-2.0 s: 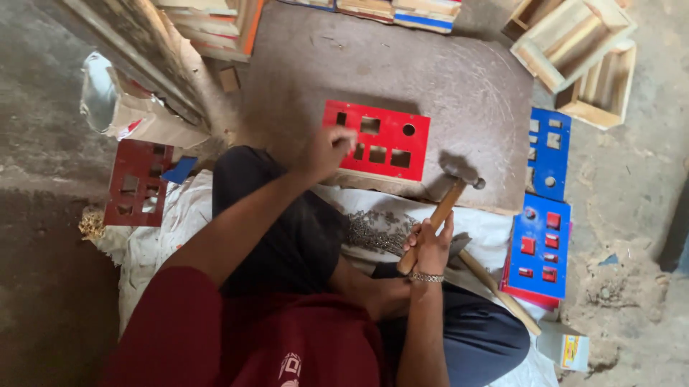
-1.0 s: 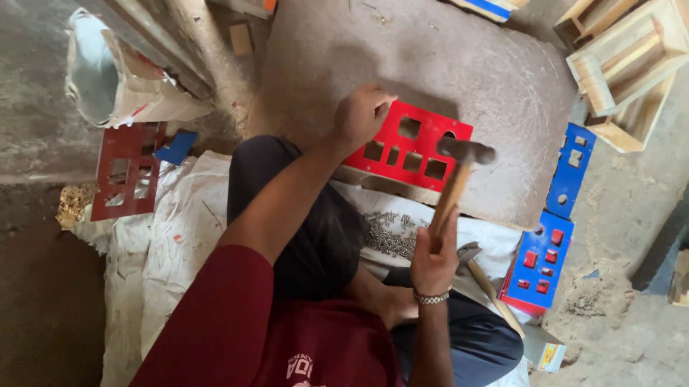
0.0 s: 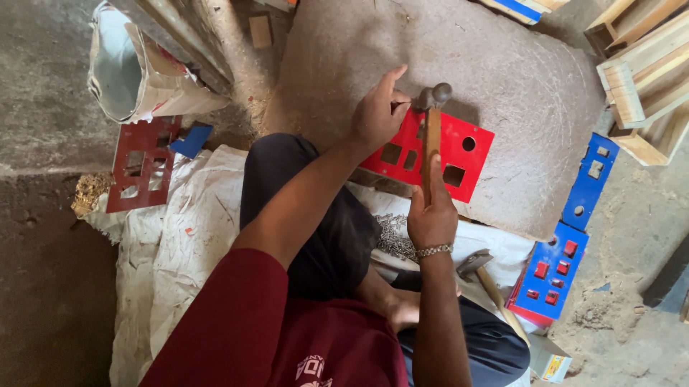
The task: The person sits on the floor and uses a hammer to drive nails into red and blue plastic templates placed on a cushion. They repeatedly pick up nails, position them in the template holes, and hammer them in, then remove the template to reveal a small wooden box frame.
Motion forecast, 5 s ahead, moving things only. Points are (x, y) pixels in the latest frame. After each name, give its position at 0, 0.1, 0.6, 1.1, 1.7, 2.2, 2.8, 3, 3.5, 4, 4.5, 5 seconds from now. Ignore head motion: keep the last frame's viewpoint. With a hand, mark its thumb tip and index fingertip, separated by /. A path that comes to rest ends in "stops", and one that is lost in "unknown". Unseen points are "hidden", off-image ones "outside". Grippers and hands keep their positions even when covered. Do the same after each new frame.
ball-peen hammer: (433, 145) (435, 144) (462, 139) (442, 147) (488, 208) (486, 251) (500, 233) (503, 230) (506, 234) (511, 240) (500, 247) (507, 242)
wooden box with red top plate: (428, 152) (428, 152) (428, 152) (428, 152) (426, 149) (436, 183) outside outside outside stops
wooden box frame: (649, 73) (649, 73) (649, 73) (649, 73) (649, 73) (649, 73) (649, 73) (649, 73) (649, 73) (519, 139) (441, 178) (474, 157)
left hand: (405, 104)/(402, 67) (405, 104)/(401, 66) (402, 102)/(393, 58) (391, 100)/(392, 68) (385, 114)/(402, 110) (396, 218)/(409, 212) (581, 53)/(608, 42) outside (608, 107)/(650, 88) (506, 194)/(508, 182) (472, 168)/(479, 146) (463, 158)/(474, 137)
right hand: (416, 189)/(439, 156) (415, 190)/(439, 158) (435, 190)/(466, 159) (418, 189)/(443, 159) (448, 244)/(487, 221) (479, 264)/(495, 244) (489, 243)/(516, 226) (491, 244)/(513, 228) (499, 244)/(506, 229) (500, 244)/(495, 243) (493, 254)/(484, 238) (481, 258)/(514, 242)

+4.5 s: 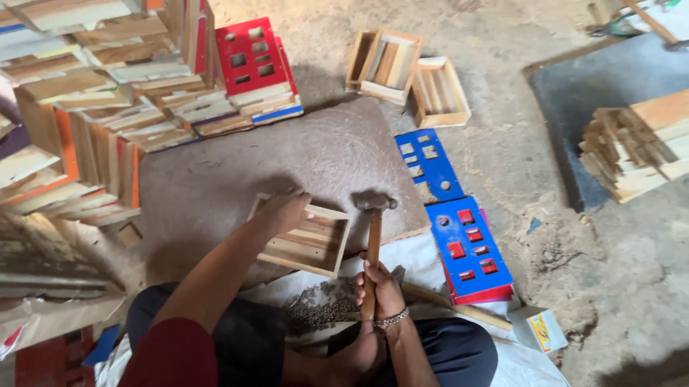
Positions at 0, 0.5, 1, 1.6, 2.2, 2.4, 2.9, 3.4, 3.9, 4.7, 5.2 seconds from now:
ball-peen hammer: (372, 254) (365, 247) (337, 207) (312, 281) (266, 232) (284, 247) (375, 265) (380, 246) stops
wooden box frame: (303, 236) (287, 210) (290, 204) (280, 199) (310, 184) (311, 184) (267, 227) (260, 229) stops
blue plate with cutouts: (468, 246) (468, 246) (468, 246) (468, 246) (468, 246) (468, 246) (468, 246) (471, 242) (522, 290) (272, 233) (278, 225)
left hand: (311, 215)/(307, 198) (275, 217)/(271, 200) (274, 213)/(271, 197) (259, 230)/(212, 206) (273, 216)/(255, 204) (275, 216)/(257, 203) (239, 213)/(214, 204) (457, 257)/(455, 256) (486, 309)/(497, 298) (270, 260)/(268, 248) (216, 235)/(211, 228)
right hand: (366, 263)/(360, 256) (356, 273)/(375, 243) (341, 247)/(356, 211) (317, 327)/(327, 287) (279, 273)/(278, 241) (291, 292)/(299, 253) (368, 284)/(384, 255) (356, 276)/(366, 252) (367, 274)/(380, 253) (321, 268)/(323, 238) (303, 256)/(297, 233)

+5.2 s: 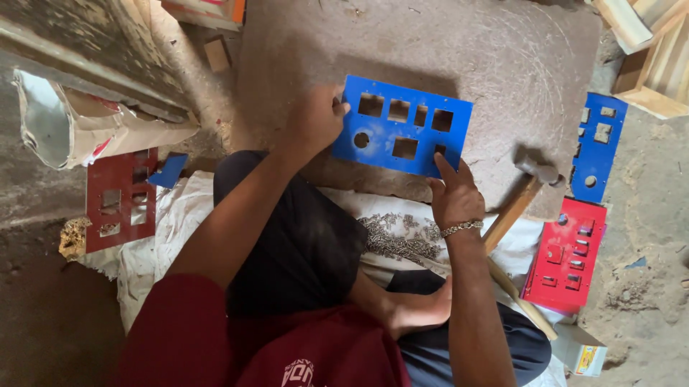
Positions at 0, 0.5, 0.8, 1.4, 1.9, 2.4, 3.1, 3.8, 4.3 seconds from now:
ball-peen hammer: (516, 210) (516, 210) (516, 210) (516, 210) (516, 210) (518, 205) (527, 219) (521, 216) (520, 214)
blue plate with cutouts: (402, 126) (404, 123) (401, 123) (400, 128) (399, 144) (402, 131) stops
small nail: hidden hidden hidden hidden hidden hidden hidden (449, 253) (442, 149)
left hand: (345, 108)/(340, 95) (347, 75)/(354, 64) (348, 75)/(355, 66) (336, 121)/(334, 126) (344, 133)/(339, 134) (418, 250)/(420, 238) (426, 264)/(427, 258) (441, 259)/(445, 253) (436, 157)/(443, 150)
right hand: (429, 181)/(437, 154) (425, 182)/(432, 160) (423, 184)/(430, 163) (429, 189)/(443, 165) (430, 197)/(448, 176) (476, 244)/(516, 235) (494, 249)/(510, 236) (489, 246)/(505, 235) (488, 242)/(504, 231)

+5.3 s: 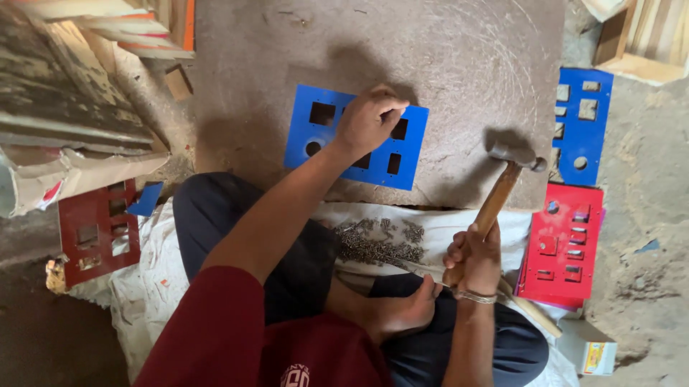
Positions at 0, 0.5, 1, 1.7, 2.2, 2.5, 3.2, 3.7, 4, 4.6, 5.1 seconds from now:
ball-peen hammer: (491, 210) (434, 154) (424, 150) (432, 146) (425, 147) (519, 129) (435, 160) (473, 216) (477, 220) (475, 218) (475, 208)
left hand: (402, 109)/(406, 104) (395, 106)/(393, 64) (394, 107)/(386, 62) (395, 107)/(380, 57) (394, 106)/(375, 54) (388, 104)/(377, 61) (386, 100)/(379, 64) (408, 214)/(406, 206) (366, 252)/(363, 247) (382, 251)/(386, 247) (389, 255)/(407, 245)
right hand: (473, 224)/(475, 216) (413, 204)/(439, 174) (407, 198)/(427, 165) (411, 196)/(432, 165) (409, 199)/(426, 165) (449, 198)/(487, 187) (408, 205)/(437, 183) (461, 241)/(484, 220) (465, 246)/(486, 222) (451, 235)/(475, 221) (310, 169)/(313, 143)

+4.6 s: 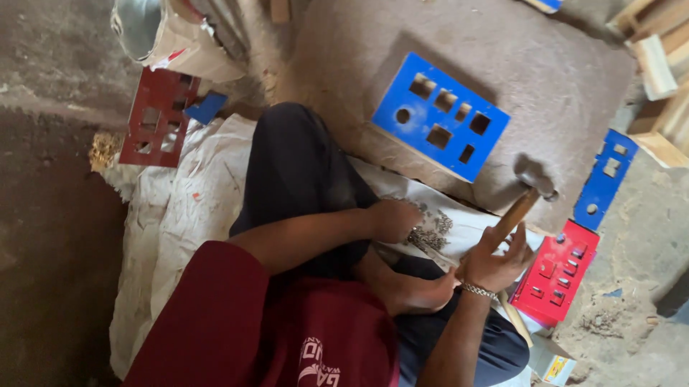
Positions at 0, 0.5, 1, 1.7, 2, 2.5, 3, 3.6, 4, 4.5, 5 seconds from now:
ball-peen hammer: (509, 221) (511, 213) (511, 213) (516, 221) (517, 213) (461, 140) (453, 95) (467, 94) (468, 92) (478, 88) (464, 96)
left hand: (408, 229)/(411, 227) (412, 235)/(432, 230) (395, 238)/(395, 222) (430, 57)/(440, 53) (428, 63)/(438, 58) (425, 58)/(436, 50) (428, 62)/(427, 23) (429, 60)/(424, 23) (428, 59)/(423, 22) (426, 59)/(419, 19) (419, 60)/(418, 34)
right hand: (490, 229)/(519, 222) (385, 131)/(399, 107) (389, 132)/(401, 112) (486, 232)/(515, 231) (514, 220)/(512, 209) (437, 177)/(476, 147) (432, 135)/(461, 97) (441, 137)/(473, 102) (441, 134)/(471, 99) (449, 135)/(485, 100) (438, 137)/(467, 104)

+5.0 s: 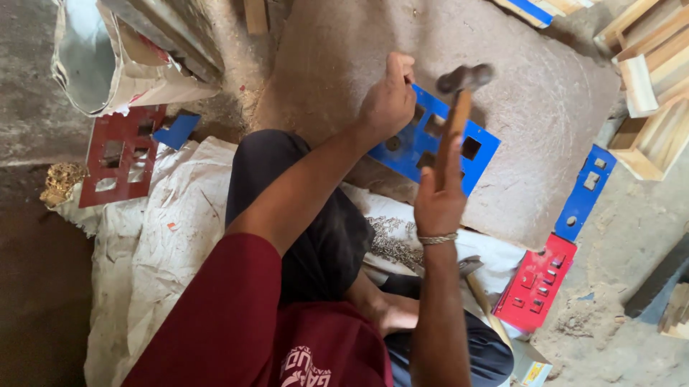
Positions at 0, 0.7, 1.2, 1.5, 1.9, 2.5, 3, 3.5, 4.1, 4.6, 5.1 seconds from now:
ball-peen hammer: (453, 129) (485, 246) (486, 276) (489, 273) (486, 268) (456, 246) (581, 266) (587, 249) (473, 259) (469, 252) (475, 257)
wooden box frame: (433, 143) (431, 146) (417, 119) (442, 135) (438, 126) (462, 133) (498, 137) (495, 144) (416, 111) (409, 126) (409, 126)
blue plate with cutouts: (434, 141) (432, 143) (417, 117) (443, 132) (440, 125) (468, 129) (484, 153) (475, 164) (420, 108) (410, 124) (410, 124)
left hand: (406, 85)/(406, 59) (430, 149)/(460, 88) (428, 166)/(425, 84) (430, 169)/(412, 108) (426, 123)/(405, 79) (452, 119)/(461, 75) (500, 166)/(509, 109) (491, 177)/(502, 118) (402, 85)/(385, 87) (374, 246)/(385, 230) (371, 233)/(368, 235)
right hand: (427, 172)/(458, 141) (450, 258)/(491, 242) (472, 278)/(491, 263) (474, 272)/(496, 256) (473, 263)/(503, 247) (437, 249)/(464, 226) (512, 280)/(594, 274) (520, 275)/(584, 248) (453, 265)/(486, 246) (456, 253)/(456, 253) (458, 256)/(458, 255)

